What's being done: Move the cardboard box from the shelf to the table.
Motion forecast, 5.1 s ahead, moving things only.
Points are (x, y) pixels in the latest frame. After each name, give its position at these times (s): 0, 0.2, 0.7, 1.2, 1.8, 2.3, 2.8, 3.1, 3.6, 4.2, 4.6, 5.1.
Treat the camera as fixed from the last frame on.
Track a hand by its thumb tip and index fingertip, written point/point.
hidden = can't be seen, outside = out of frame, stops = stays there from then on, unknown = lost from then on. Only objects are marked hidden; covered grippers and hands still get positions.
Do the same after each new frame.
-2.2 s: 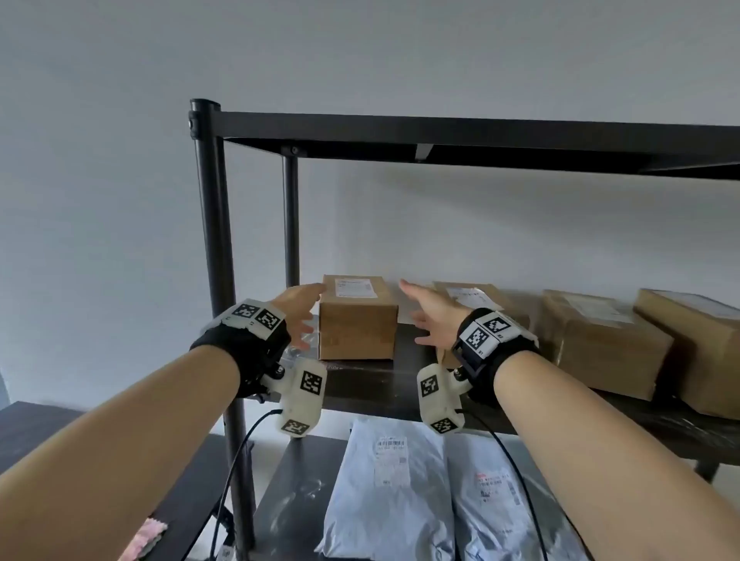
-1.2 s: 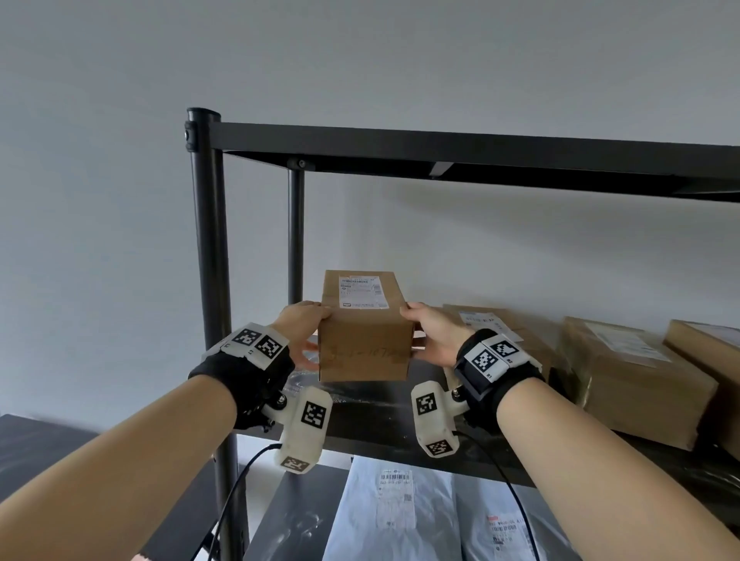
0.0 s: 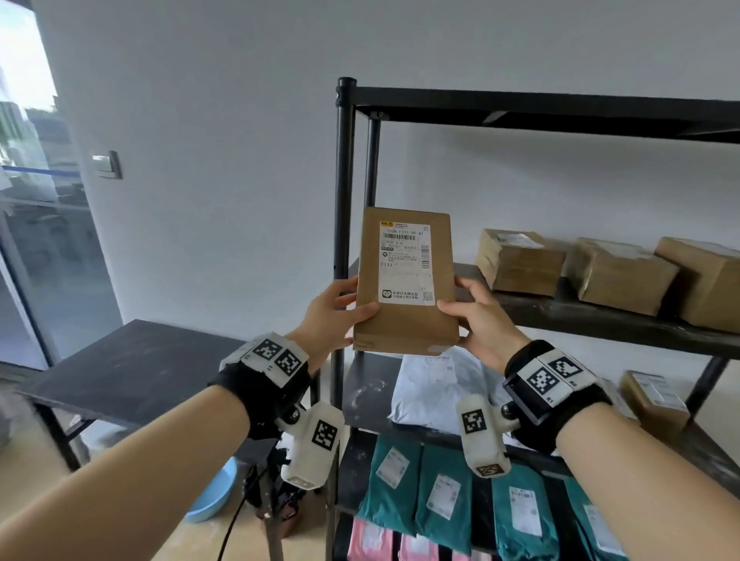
cardboard box with yellow-marked label: (405, 281) (342, 309) (195, 337) (142, 323) (107, 328) (101, 337) (103, 347) (100, 343) stops
left hand: (377, 306)/(367, 283) (303, 340)/(292, 318) (144, 360)/(142, 336) (103, 331)/(103, 315) (63, 320)/(72, 312) (59, 327)/(73, 320) (64, 334)/(76, 329) (64, 329)/(75, 326) (107, 326)/(114, 333) (216, 354)/(223, 361) (328, 351)/(337, 354) (448, 275)/(437, 280)
right hand: (437, 305)/(444, 278) (369, 337)/(378, 302) (212, 358)/(225, 325) (157, 328)/(165, 310) (105, 328)/(126, 318) (93, 333)/(117, 325) (94, 342)/(118, 333) (92, 338)/(114, 335) (118, 339)/(137, 337) (222, 369)/(245, 365) (349, 375)/(369, 372) (495, 304)/(509, 300)

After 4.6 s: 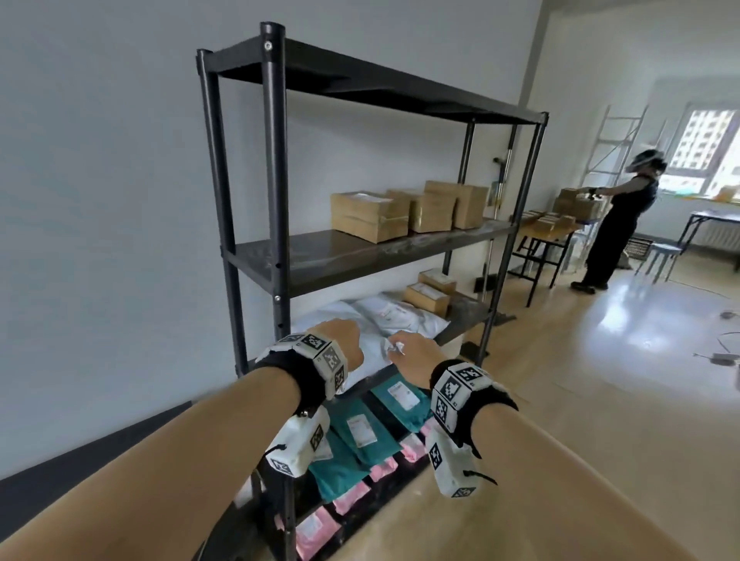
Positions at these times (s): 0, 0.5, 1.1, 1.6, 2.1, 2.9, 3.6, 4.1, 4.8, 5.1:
cardboard box with blue-marked label: (370, 215) (370, 215) (370, 215) (369, 221) (373, 212) (432, 224) (346, 362) (177, 513) outside outside
left hand: (354, 345)/(350, 345) (389, 235)/(387, 242) (388, 198)/(382, 201) (369, 200)/(354, 206) (374, 203)/(367, 208) (454, 227)/(429, 218) (392, 394)/(337, 387) outside outside outside
right hand: (390, 350)/(389, 341) (435, 245)/(431, 240) (418, 191)/(411, 192) (382, 194)/(378, 202) (393, 194)/(384, 195) (467, 218)/(446, 200) (405, 350)/(372, 322) (266, 477)/(228, 442) outside outside

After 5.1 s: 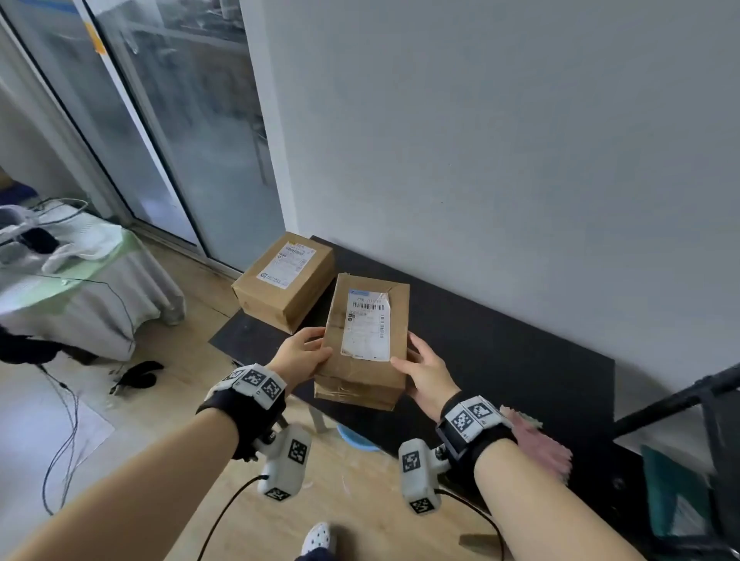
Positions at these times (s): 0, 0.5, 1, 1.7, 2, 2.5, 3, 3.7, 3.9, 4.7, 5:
cardboard box with blue-marked label: (363, 340) (353, 317) (346, 311) (337, 304) stops
left hand: (330, 349)/(328, 333) (319, 312)/(325, 297) (315, 309)/(317, 291) (399, 343)/(409, 340) (527, 435)/(536, 435) outside unknown
right hand: (391, 362)/(401, 335) (360, 333)/(381, 314) (353, 327)/(376, 307) (435, 366)/(446, 354) (591, 497)/(584, 485) outside unknown

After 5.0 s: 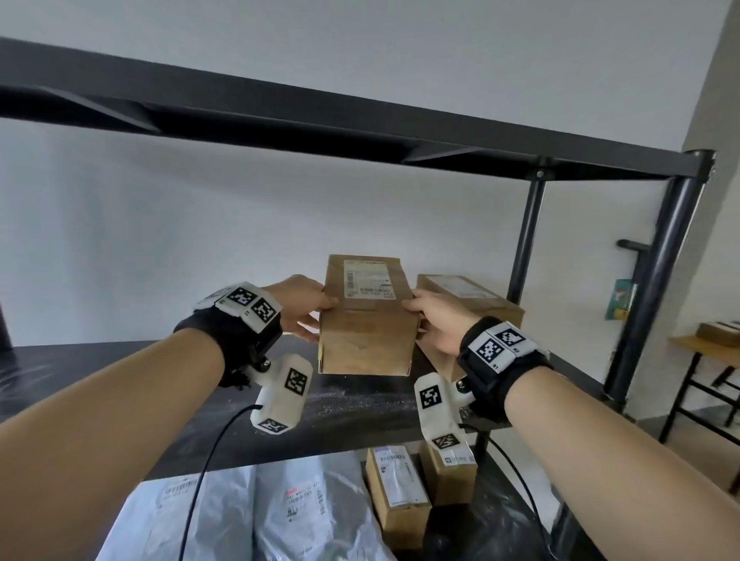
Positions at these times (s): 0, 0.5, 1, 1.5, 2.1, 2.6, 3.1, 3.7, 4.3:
cardboard box with yellowish label: (367, 315) (325, 339) outside outside outside outside outside outside outside
left hand: (336, 304)/(336, 308) (276, 383)/(288, 362) outside unknown
right hand: (403, 309)/(394, 300) (391, 372)/(378, 327) outside/(164, 544) outside outside outside outside outside outside

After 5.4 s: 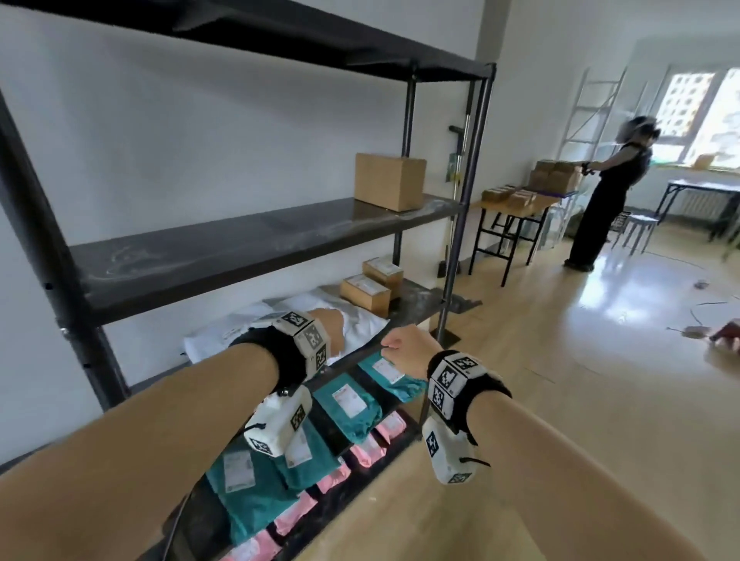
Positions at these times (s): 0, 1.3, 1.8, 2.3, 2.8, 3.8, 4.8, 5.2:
tall narrow cardboard box: (390, 180) (390, 180) (393, 184) (398, 166) (416, 189) outside outside outside
left hand: (335, 339)/(331, 349) (406, 156)/(389, 164) (396, 160)/(385, 173) (409, 146)/(397, 154) (447, 172)/(427, 176) outside outside outside
right hand: (385, 347)/(389, 353) (432, 155)/(426, 155) (408, 161)/(408, 165) (425, 148)/(413, 146) (447, 172)/(432, 165) (213, 524)/(150, 513) outside outside

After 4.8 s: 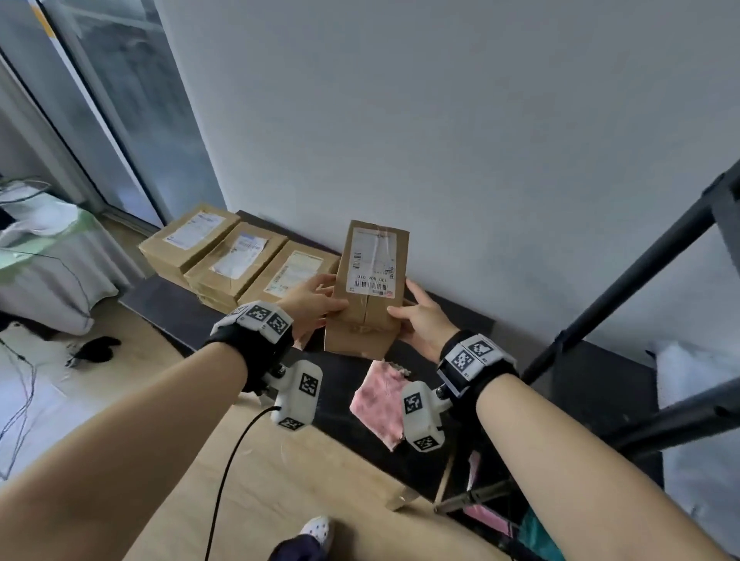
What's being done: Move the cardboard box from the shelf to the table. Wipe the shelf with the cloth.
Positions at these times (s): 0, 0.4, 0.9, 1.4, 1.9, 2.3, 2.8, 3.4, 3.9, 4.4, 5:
pink cloth: (380, 401) (380, 401) (380, 401) (380, 401) (384, 400) (387, 398) (392, 390) (456, 453) outside hidden outside
left hand: (346, 306)/(343, 283) (339, 291)/(343, 275) (333, 299)/(345, 275) (347, 328)/(360, 300) (348, 402)/(362, 374) (339, 410)/(352, 383) (347, 407)/(366, 386) (463, 437)/(465, 432) outside outside outside
right hand: (387, 313)/(395, 278) (374, 310)/(388, 283) (371, 314)/(384, 288) (396, 356)/(404, 323) (390, 403)/(392, 377) (372, 416)/(387, 371) (372, 395)/(377, 395) (464, 444)/(453, 440) outside unknown

